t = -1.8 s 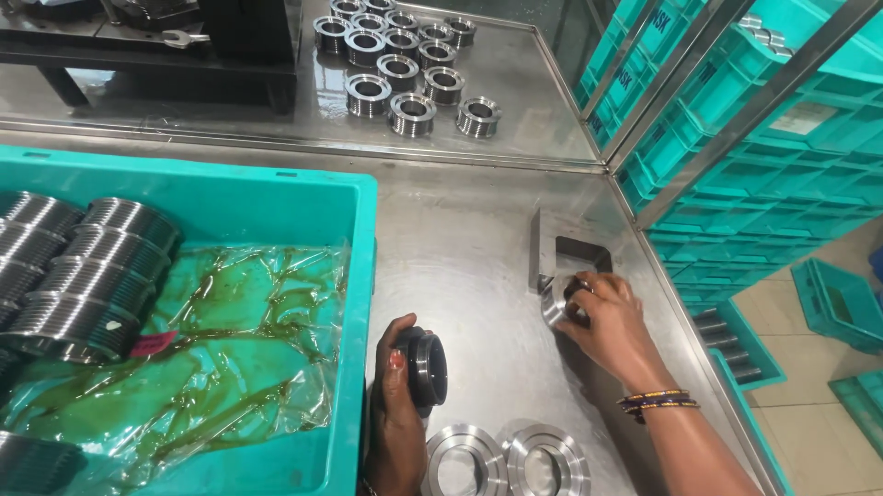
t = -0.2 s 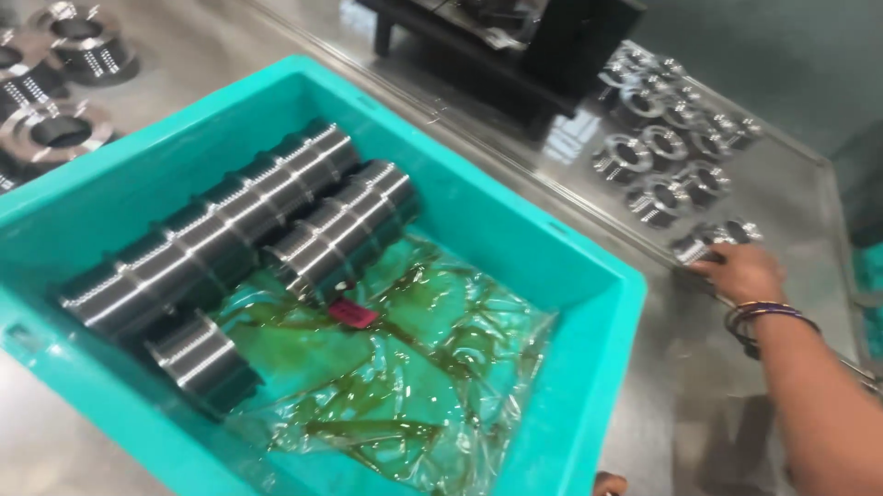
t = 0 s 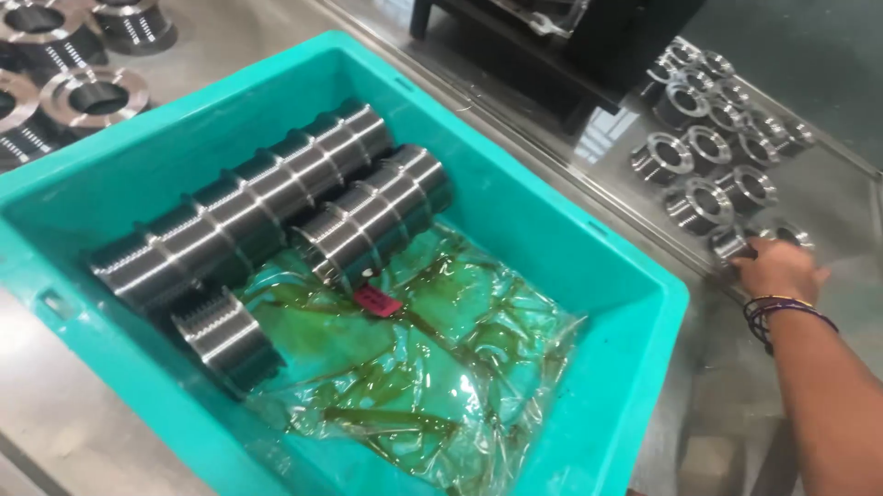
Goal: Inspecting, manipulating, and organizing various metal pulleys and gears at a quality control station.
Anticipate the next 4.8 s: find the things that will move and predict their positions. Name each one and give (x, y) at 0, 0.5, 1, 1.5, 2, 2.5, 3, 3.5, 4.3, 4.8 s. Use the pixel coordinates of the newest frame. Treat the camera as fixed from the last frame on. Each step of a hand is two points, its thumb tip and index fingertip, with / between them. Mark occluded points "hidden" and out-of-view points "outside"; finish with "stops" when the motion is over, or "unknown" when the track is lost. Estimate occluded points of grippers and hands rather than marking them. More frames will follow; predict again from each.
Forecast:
grooved steel pulley: (731, 245) (762, 242) stops
grooved steel pulley: (335, 251) (335, 251) (405, 308) outside outside outside outside outside outside outside
right hand: (734, 262)/(754, 241) (365, 276)/(396, 201) (397, 331)/(385, 293) outside outside outside outside outside outside outside

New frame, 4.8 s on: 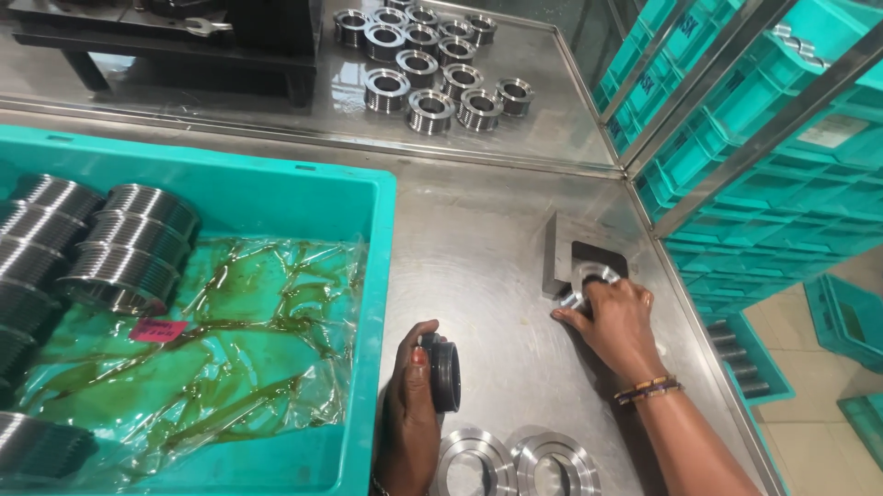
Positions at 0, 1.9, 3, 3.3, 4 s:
black plug gauge: (441, 373) hidden (426, 390) (444, 395) (433, 375)
grooved steel pulley: (590, 285) (522, 114) stops
grooved steel pulley: (117, 280) (171, 293) (474, 377) (487, 384) (461, 393)
left hand: (413, 353)/(432, 326) (450, 398)/(434, 384) (419, 419)/(427, 341) (428, 429)/(443, 331) (412, 367)/(438, 331)
right hand: (556, 317)/(590, 305) (117, 297)/(66, 276) (491, 375)/(466, 323) (472, 409)/(465, 322) (463, 442)/(455, 348)

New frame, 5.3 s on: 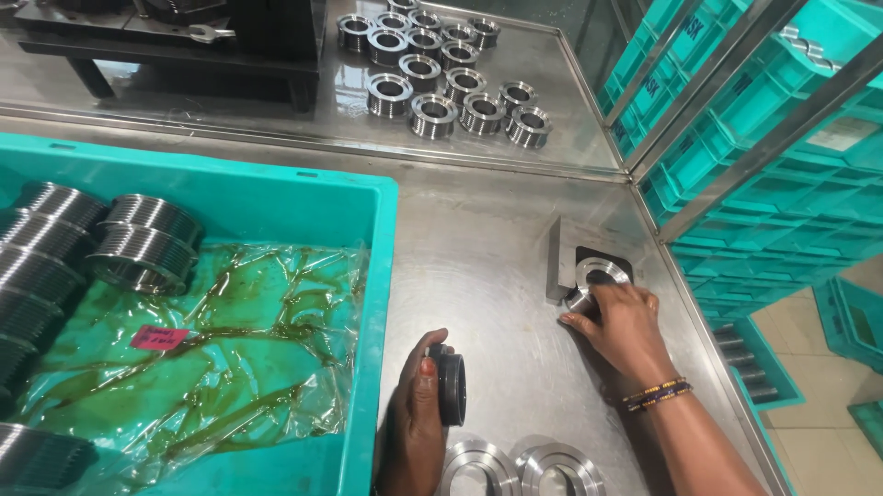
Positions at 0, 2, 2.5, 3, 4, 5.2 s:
black plug gauge: (448, 386) hidden (461, 392) (450, 419) (440, 417) (439, 407)
grooved steel pulley: (597, 282) (384, 108) stops
grooved steel pulley: (142, 259) (168, 236) (357, 242) (450, 342) (522, 354) (483, 400)
right hand: (565, 317)/(589, 289) (129, 273)/(130, 201) (367, 242)/(320, 200) (448, 340)/(428, 331) (507, 358)/(492, 330) (475, 471)/(468, 378)

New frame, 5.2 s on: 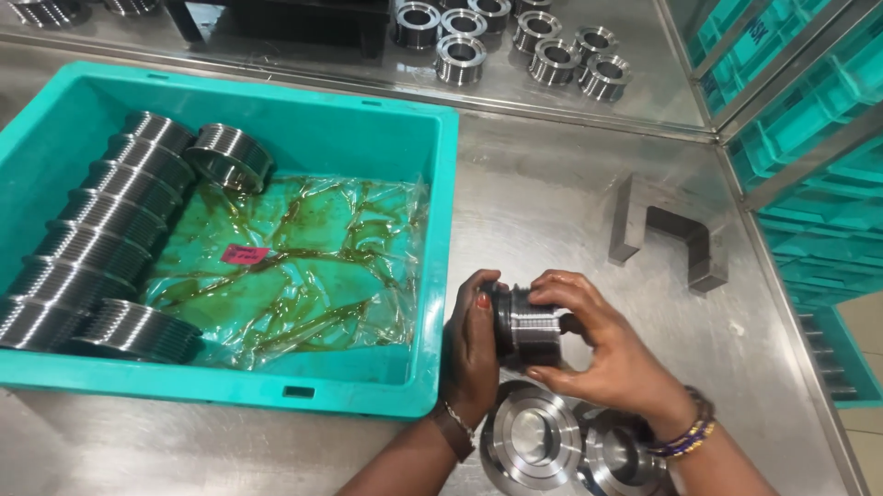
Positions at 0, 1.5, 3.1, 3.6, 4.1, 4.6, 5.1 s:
black plug gauge: (498, 321) (491, 308) (501, 314) (514, 304) (525, 295) (535, 288) (507, 329)
grooved steel pulley: (535, 328) (561, 320) (606, 251) (529, 88) (518, 74) (506, 59) (506, 59)
grooved steel pulley: (229, 157) (229, 157) (229, 157) (229, 157) (229, 157) (264, 156) (570, 311)
left hand: (482, 300)/(495, 277) (468, 286)/(491, 265) (477, 286)/(489, 273) unknown
right hand: (528, 376)/(527, 296) (549, 360)/(558, 279) (611, 277)/(615, 256) (529, 104)/(536, 86) (292, 41)/(304, 21) (273, 130)/(246, 111) (581, 292)/(558, 267)

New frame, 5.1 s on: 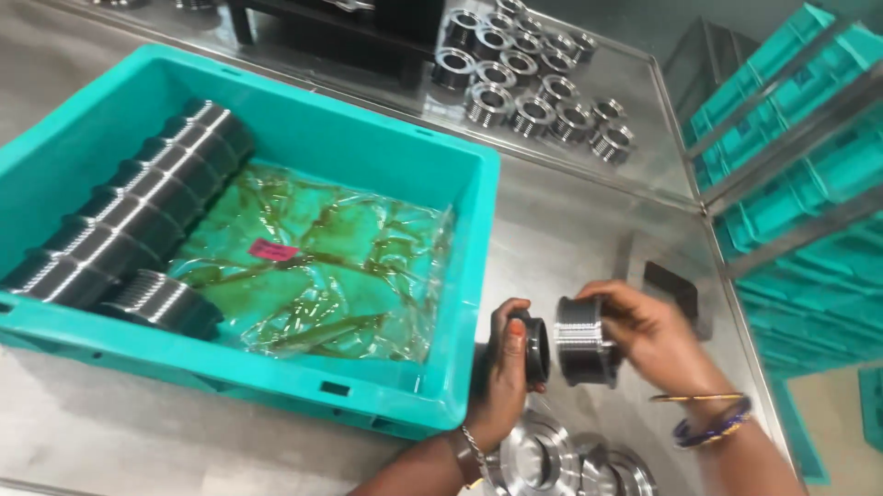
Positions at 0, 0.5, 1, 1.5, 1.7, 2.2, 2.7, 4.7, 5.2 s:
black plug gauge: (534, 349) (532, 336) (561, 334) (523, 339) (521, 342) (523, 340) (526, 340) hidden hidden
grooved steel pulley: (586, 340) (554, 351) (575, 347) (616, 334) (658, 338) (657, 309) (670, 291) hidden hidden
grooved steel pulley: (163, 303) (163, 303) (163, 303) (163, 303) (163, 303) (163, 303) (163, 303) (163, 303) (181, 276)
left hand: (514, 322)/(526, 304) (536, 333)/(533, 303) (567, 355)/(547, 285) (500, 310)/(521, 304) (496, 306)/(518, 304) (502, 306)/(519, 304) (505, 307)/(521, 303) unknown
right hand: (600, 324)/(582, 299) (569, 354)/(554, 304) (577, 337)/(548, 320) (588, 377)/(602, 300) (641, 366)/(658, 303) (639, 332)/(653, 314) (625, 318)/(658, 309) (503, 64)/(505, 53) (174, 301)/(138, 246)

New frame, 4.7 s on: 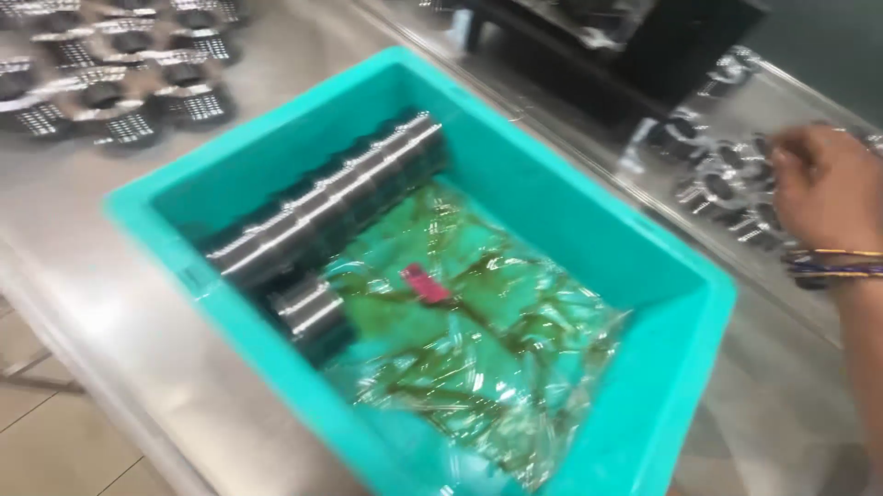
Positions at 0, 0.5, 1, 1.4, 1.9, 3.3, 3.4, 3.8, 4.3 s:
grooved steel pulley: (312, 317) (337, 291) (588, 329) outside outside outside outside outside outside
right hand: (762, 169)/(770, 155) (308, 339)/(299, 265) (582, 373)/(594, 285) outside/(882, 495) outside outside outside outside outside

